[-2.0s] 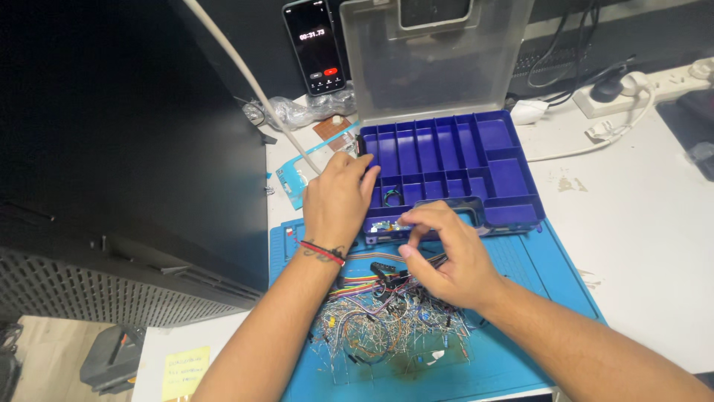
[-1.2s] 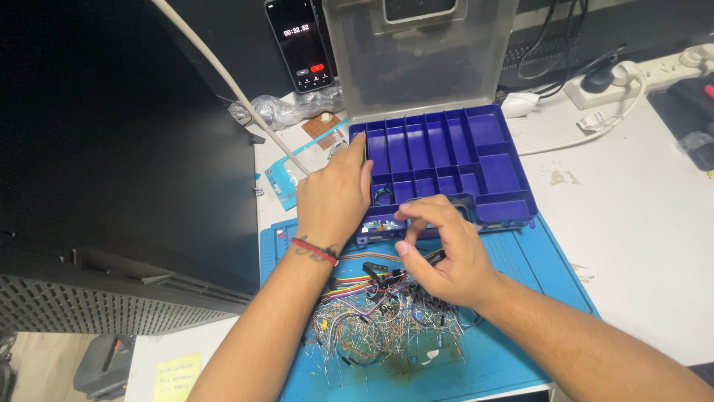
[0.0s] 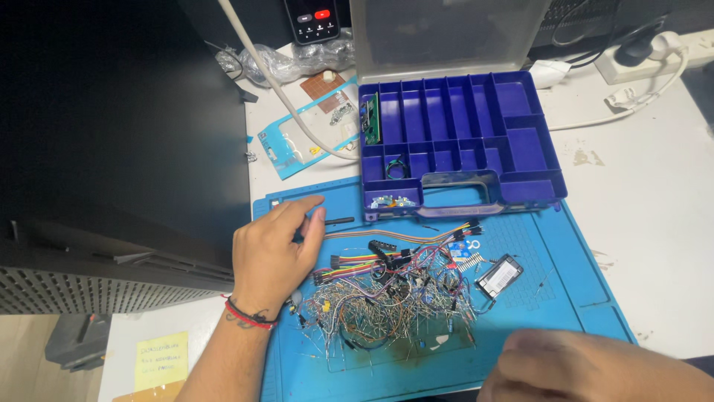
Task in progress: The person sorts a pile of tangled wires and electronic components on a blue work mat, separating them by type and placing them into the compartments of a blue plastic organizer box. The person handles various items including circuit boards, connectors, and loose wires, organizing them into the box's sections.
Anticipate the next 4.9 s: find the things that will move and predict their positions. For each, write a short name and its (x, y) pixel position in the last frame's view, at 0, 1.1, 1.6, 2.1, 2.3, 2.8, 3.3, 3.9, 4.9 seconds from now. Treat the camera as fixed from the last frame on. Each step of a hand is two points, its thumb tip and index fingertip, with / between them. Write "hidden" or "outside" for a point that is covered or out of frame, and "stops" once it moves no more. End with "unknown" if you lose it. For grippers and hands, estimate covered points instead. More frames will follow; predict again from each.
left hand: (318, 211)/(322, 202) (342, 242)/(336, 246) (336, 245)/(336, 246) (339, 244)/(338, 247) (339, 243)/(338, 246) (336, 247)/(336, 247) (340, 247)/(339, 244) (343, 245)/(341, 249) (364, 265)/(362, 264)
right hand: outside (445, 210)/(437, 206) (436, 230)/(451, 233) (448, 232)/(448, 235) (446, 229)/(442, 228) (427, 223)/(418, 216) (418, 189)/(397, 183) (385, 254)/(376, 243) (377, 259)/(373, 258)

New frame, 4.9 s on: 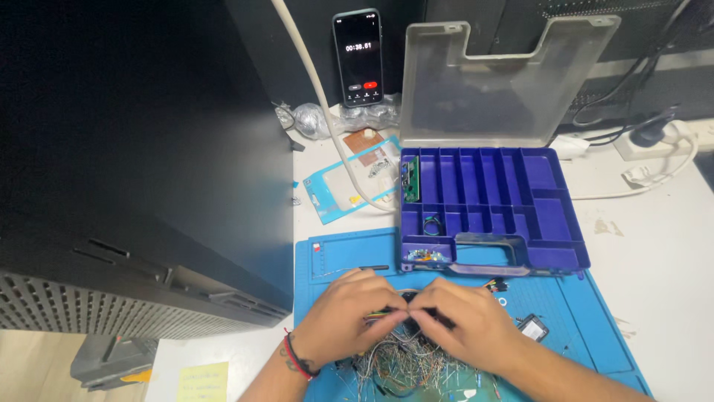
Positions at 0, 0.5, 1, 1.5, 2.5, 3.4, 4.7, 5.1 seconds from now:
small coiled black wire: (408, 301) (417, 302) (420, 296) (430, 224) stops
white wire: hidden hidden hidden hidden hidden (378, 323) (402, 294) (404, 291)
left hand: (406, 316)/(403, 315) (402, 308)/(404, 310) (408, 305)/(411, 304) (397, 297)/(403, 289) (380, 283)/(383, 274) (377, 298)/(386, 289) (384, 306)/(402, 299) (394, 309)/(406, 296)
right hand: (416, 311)/(413, 310) (418, 317)/(417, 296) (419, 308)/(421, 288) (439, 231)/(440, 199) (448, 296)/(442, 271) (406, 341)/(392, 329) (415, 336)/(391, 339) (407, 352)/(403, 337)

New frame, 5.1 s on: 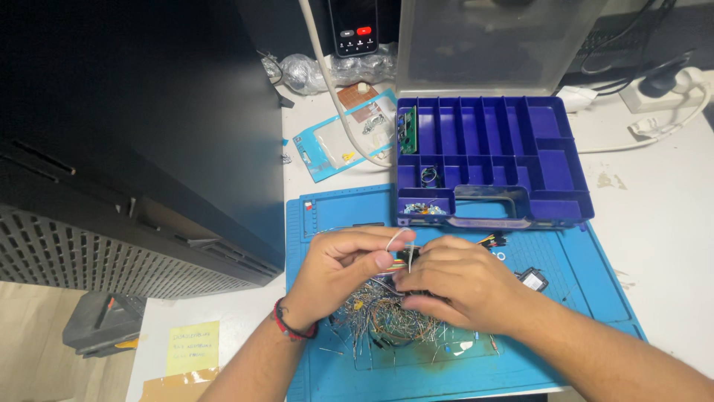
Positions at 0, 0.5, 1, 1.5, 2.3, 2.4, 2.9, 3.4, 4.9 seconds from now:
white wire: (402, 241) (417, 235) (378, 235) (379, 244) (443, 249) (442, 249) (430, 250) (398, 247) (416, 267)
left hand: (391, 258)/(404, 245) (397, 286)/(401, 290) (359, 249)/(371, 239) (350, 209)/(357, 194) (416, 281)/(417, 295) (412, 282)/(418, 298) (405, 284)/(418, 286) (391, 241)/(402, 225) (412, 272)/(410, 261)
right hand: (404, 303)/(400, 289) (446, 227)/(447, 217) (422, 251)/(418, 243) (420, 301)/(417, 294) (479, 213)/(469, 215) (476, 215)/(465, 217) (462, 215)/(453, 215) (416, 282)/(416, 281) (436, 268)/(424, 267)

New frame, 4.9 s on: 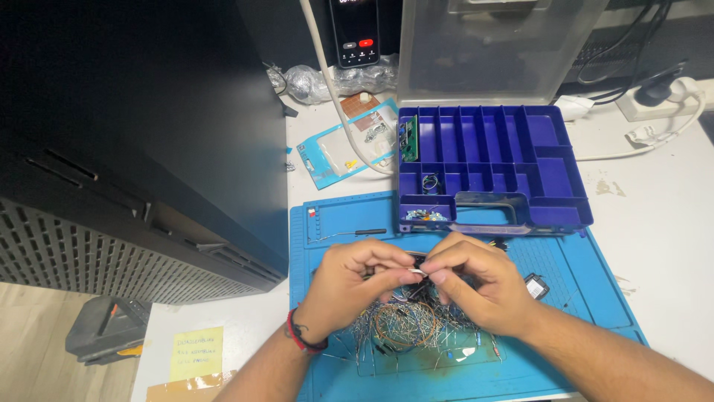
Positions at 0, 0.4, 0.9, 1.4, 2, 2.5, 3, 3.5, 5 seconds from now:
white wire: (416, 271) (422, 269) (422, 267) (421, 261) (416, 260) (415, 245) (437, 177) (429, 180) (429, 180)
left hand: (412, 276)/(411, 266) (413, 270)/(417, 265) (416, 265)/(416, 263) (413, 265)/(412, 266) (409, 259)/(410, 257) (406, 254)/(405, 239) (402, 250)/(402, 237) (399, 249)/(400, 237) (362, 223)/(364, 215)
right hand: (436, 273)/(424, 272) (435, 264)/(425, 261) (418, 294)/(424, 248) (425, 267)/(432, 260) (429, 265)/(424, 261) (421, 265)/(423, 252) (444, 184)/(441, 181) (426, 206)/(426, 189) (419, 227)/(423, 188)

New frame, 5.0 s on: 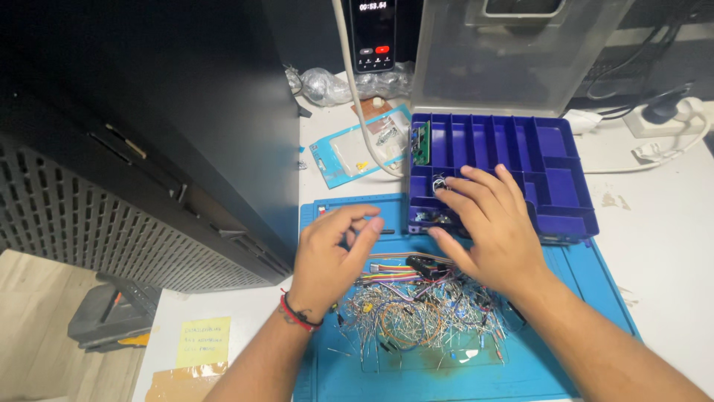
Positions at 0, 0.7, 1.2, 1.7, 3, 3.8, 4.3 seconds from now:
white dome sensor module: hidden hidden hidden (339, 299) (429, 252) (424, 179) (422, 188)
left hand: (377, 221)/(378, 214) (373, 230)/(373, 221) (374, 247)/(374, 234) (343, 313)/(337, 289) (422, 265)/(426, 233) (383, 224)/(380, 207) (376, 214)/(372, 202)
right hand: (430, 229)/(436, 191) (442, 254)/(438, 249) (447, 247)/(446, 247) (449, 253)/(446, 254) (430, 263)/(429, 236) (427, 189)/(427, 168) (432, 196)/(427, 190)

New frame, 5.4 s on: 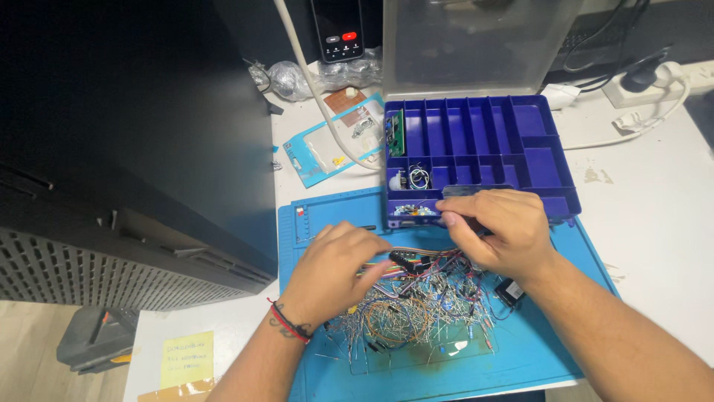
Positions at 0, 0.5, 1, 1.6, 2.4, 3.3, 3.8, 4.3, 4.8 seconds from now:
red, white and purple ribbon jumper cable: (440, 266) (440, 266) (434, 265) (444, 265) (417, 259) (409, 246) (414, 229) (382, 222) (373, 227)
left hand: (388, 267)/(389, 249) (394, 318)/(402, 287) (394, 302)/(385, 295) (396, 296)/(410, 298) (388, 282)/(403, 269) (389, 254)/(388, 244) (376, 244)/(382, 231) (340, 226)/(341, 211) (304, 229)/(327, 207)
right hand: (447, 208)/(439, 210) (444, 219)/(437, 217) (475, 197)/(469, 191) (522, 306)/(507, 285) (433, 263)/(424, 247) (431, 252)/(429, 238) (450, 226)/(449, 220) (435, 242)/(427, 230) (434, 248)/(424, 223)

